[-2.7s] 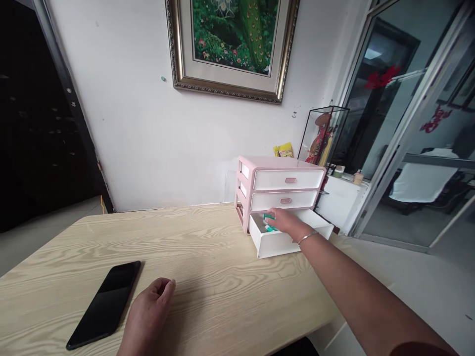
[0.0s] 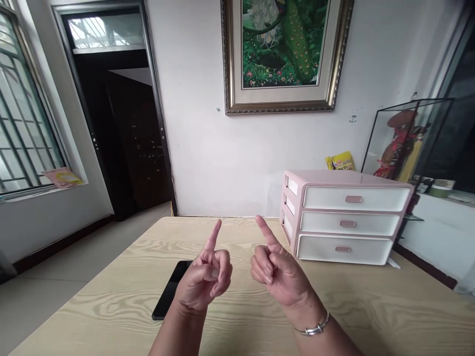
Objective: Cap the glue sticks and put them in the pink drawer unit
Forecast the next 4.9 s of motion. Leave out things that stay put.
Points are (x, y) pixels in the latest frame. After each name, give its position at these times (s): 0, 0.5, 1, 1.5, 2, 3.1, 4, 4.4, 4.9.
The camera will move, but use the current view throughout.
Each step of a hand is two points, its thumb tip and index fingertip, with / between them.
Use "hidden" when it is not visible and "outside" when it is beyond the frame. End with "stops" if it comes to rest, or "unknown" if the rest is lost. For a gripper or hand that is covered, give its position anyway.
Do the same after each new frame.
left hand: (220, 275)/(220, 221) (216, 282)/(218, 229) (224, 278)/(219, 230) (222, 287)/(213, 229) (220, 282)/(209, 231) (223, 275)/(213, 229) (224, 274)/(216, 230) (229, 268)/(220, 224) (228, 268)/(220, 227)
right hand: (265, 259)/(256, 218) (269, 255)/(262, 223) (267, 273)/(259, 228) (275, 278)/(269, 227) (275, 270)/(273, 225) (275, 267)/(272, 221) (274, 267)/(273, 224) (276, 265)/(276, 224) (274, 263)/(271, 224)

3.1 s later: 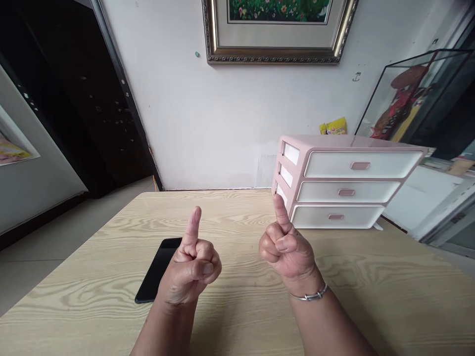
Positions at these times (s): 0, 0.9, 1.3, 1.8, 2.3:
left hand: (213, 261)/(198, 208) (214, 258)/(201, 208) (220, 250)/(206, 201) (219, 251)/(206, 204) (219, 237)/(219, 217)
right hand: (275, 246)/(271, 194) (274, 246)/(274, 198) (277, 244)/(277, 197) (274, 242)/(271, 197) (265, 229)/(259, 206)

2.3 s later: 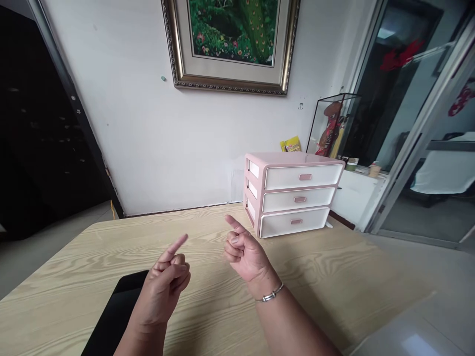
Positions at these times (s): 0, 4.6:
left hand: (187, 262)/(187, 239) (202, 269)/(204, 272)
right hand: (232, 244)/(226, 222) (298, 227)/(291, 207)

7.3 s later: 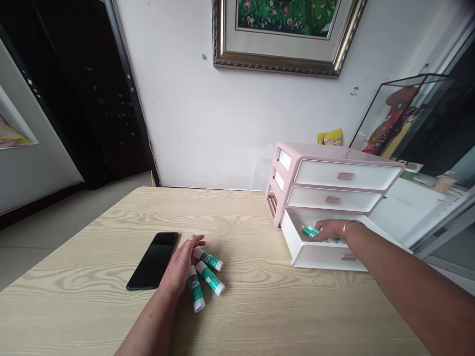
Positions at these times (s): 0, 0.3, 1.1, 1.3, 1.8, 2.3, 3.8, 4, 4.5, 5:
bunch of green and white glue sticks: (312, 233) (314, 234) (318, 224) (323, 222) (259, 275) (230, 272) stops
green and white glue stick: (347, 229) (347, 229) (347, 229) (347, 229) (347, 229) (347, 229) (347, 229) (344, 227) (339, 224) (335, 227)
left hand: (192, 236)/(203, 237) (195, 237)/(205, 239) (201, 237)/(210, 242) (201, 237)/(211, 243) (203, 239)/(212, 243) (206, 240)/(213, 246) (205, 243)/(210, 244) stops
right hand: (316, 242)/(317, 235) (323, 247)/(319, 238) (331, 231)/(322, 225) (336, 226)/(326, 220) (256, 276)/(259, 261) (227, 272)/(234, 260) (297, 227)/(294, 229) (333, 221)/(333, 226) (335, 228)/(338, 227) unknown

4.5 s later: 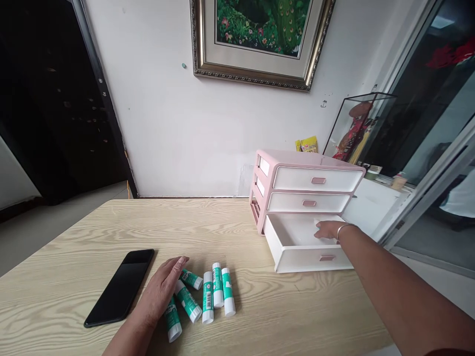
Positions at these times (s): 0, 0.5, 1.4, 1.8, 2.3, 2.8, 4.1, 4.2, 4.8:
white plastic drawer with pink handle: (318, 252) (318, 252) (318, 252) (318, 252) (318, 252) (318, 252) (303, 226) stops
green and white glue stick: (318, 225) (314, 229) (300, 240) (208, 337) (210, 332) (214, 329) stops

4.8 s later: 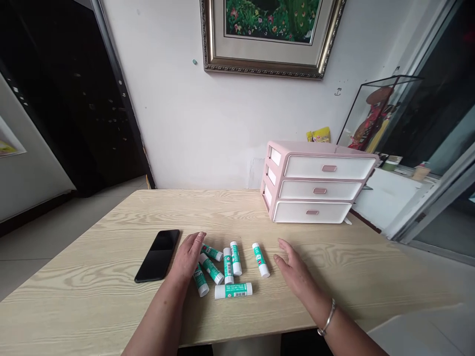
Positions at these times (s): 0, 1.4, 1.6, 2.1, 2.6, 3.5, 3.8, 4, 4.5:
green and white glue stick: (260, 259) (267, 267) (266, 300) outside outside (180, 272) (184, 271) (180, 271) (183, 279)
white glue stick cap: hidden hidden hidden hidden hidden (285, 277) (283, 277) (279, 271) (277, 257)
left hand: (202, 232)/(206, 234) (228, 308)/(234, 290) (254, 324)/(255, 295) outside/(269, 339) outside (178, 272)/(173, 258) (180, 272)/(178, 264) (182, 269)/(176, 263) (215, 292)/(217, 277)
right hand: (276, 256)/(277, 241) (282, 266)/(275, 262) (279, 286)/(271, 290) (259, 323)/(257, 332) (264, 352)/outside (288, 267)/(283, 265) (285, 269)/(283, 266) (280, 270)/(280, 262) (279, 260)/(272, 249)

